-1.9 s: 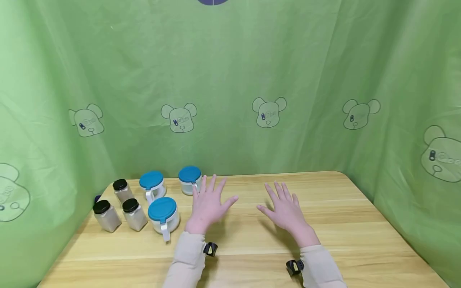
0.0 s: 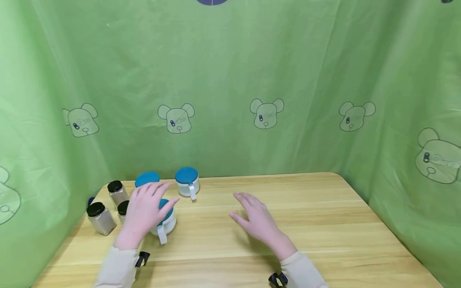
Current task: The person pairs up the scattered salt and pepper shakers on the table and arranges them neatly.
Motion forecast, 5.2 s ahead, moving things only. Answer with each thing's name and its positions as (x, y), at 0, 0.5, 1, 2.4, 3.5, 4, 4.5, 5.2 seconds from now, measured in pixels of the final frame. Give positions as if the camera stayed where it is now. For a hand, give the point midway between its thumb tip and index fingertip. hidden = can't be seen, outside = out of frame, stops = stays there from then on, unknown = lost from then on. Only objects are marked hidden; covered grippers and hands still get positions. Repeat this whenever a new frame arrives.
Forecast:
left hand: (186, 192) (166, 194) (152, 199) (141, 207) (144, 211) stops
right hand: (243, 202) (238, 204) (227, 209) (187, 208) (173, 208) stops

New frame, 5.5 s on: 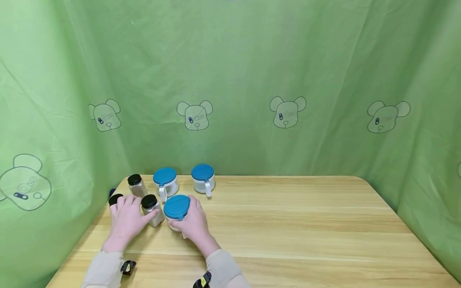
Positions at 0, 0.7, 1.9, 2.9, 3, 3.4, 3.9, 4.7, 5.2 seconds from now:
white seasoning pot with blue lid: (179, 213) (182, 211) (195, 202) (207, 198) (208, 198) (214, 197) (222, 196) (233, 196) (240, 196)
glass shaker with black lid: (153, 210) (152, 211) (156, 209) (170, 207) (172, 207) (179, 205) (186, 203) (196, 202) (205, 201)
left hand: (162, 204) (162, 205) (167, 201) (182, 200) (184, 200) (190, 199) (197, 195) (209, 196) (216, 196)
right hand: (192, 206) (195, 204) (207, 195) (219, 191) (220, 191) (226, 189) (234, 189) (245, 189) (252, 189)

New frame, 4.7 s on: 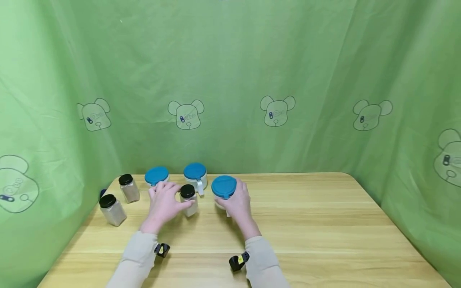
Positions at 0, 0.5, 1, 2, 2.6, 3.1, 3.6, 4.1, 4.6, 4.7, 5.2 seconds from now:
white seasoning pot with blue lid: (225, 194) (231, 193) (238, 193) (252, 193) (259, 193) (267, 194) (274, 194) (280, 194) (287, 194) (288, 194) (296, 195)
glass shaker with black lid: (189, 200) (197, 199) (203, 198) (219, 196) (226, 196) (232, 195) (239, 194) (245, 194) (252, 194) (253, 194) (260, 194)
left hand: (201, 194) (208, 194) (215, 193) (231, 190) (238, 190) (244, 189) (250, 188) (257, 188) (264, 188) (265, 187) (271, 188)
right hand: (237, 186) (244, 186) (250, 187) (264, 187) (272, 187) (280, 187) unknown

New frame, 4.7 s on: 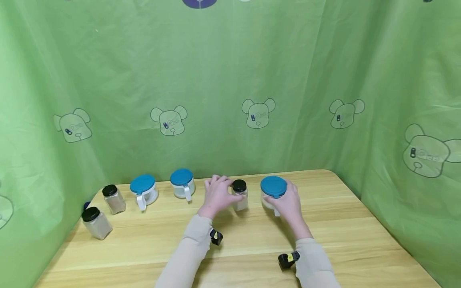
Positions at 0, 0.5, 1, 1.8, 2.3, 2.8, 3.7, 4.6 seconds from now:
white seasoning pot with blue lid: (274, 194) (281, 194) (289, 194) (298, 195) (302, 195) (307, 195) hidden hidden
glass shaker with black lid: (240, 195) (246, 195) (252, 196) (265, 196) (273, 195) (279, 194) (287, 196) (290, 198)
left hand: (251, 188) (257, 189) (263, 190) (276, 190) (284, 189) (290, 189) (298, 190) (302, 193)
right hand: (286, 187) (294, 187) (301, 188) (310, 188) (314, 188) (320, 188) unknown

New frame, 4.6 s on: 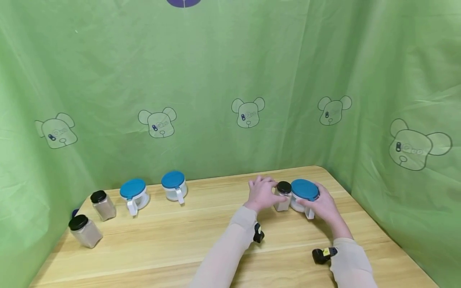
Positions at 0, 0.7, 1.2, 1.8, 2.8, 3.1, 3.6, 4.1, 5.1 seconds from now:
left hand: (293, 190) (293, 190) (294, 190) (291, 184) (271, 186) (262, 189) (247, 191) (233, 195) (212, 205)

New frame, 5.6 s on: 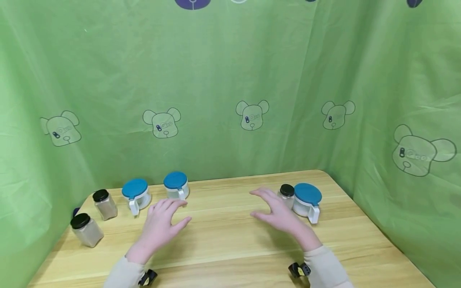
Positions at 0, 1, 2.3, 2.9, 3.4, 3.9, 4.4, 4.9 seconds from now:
left hand: (201, 209) (174, 211) (124, 200) (105, 204) (100, 210) (100, 216) (100, 220) (102, 220)
right hand: (261, 201) (242, 209) (210, 196) (206, 193) (200, 192) (198, 190) (196, 186) (193, 181)

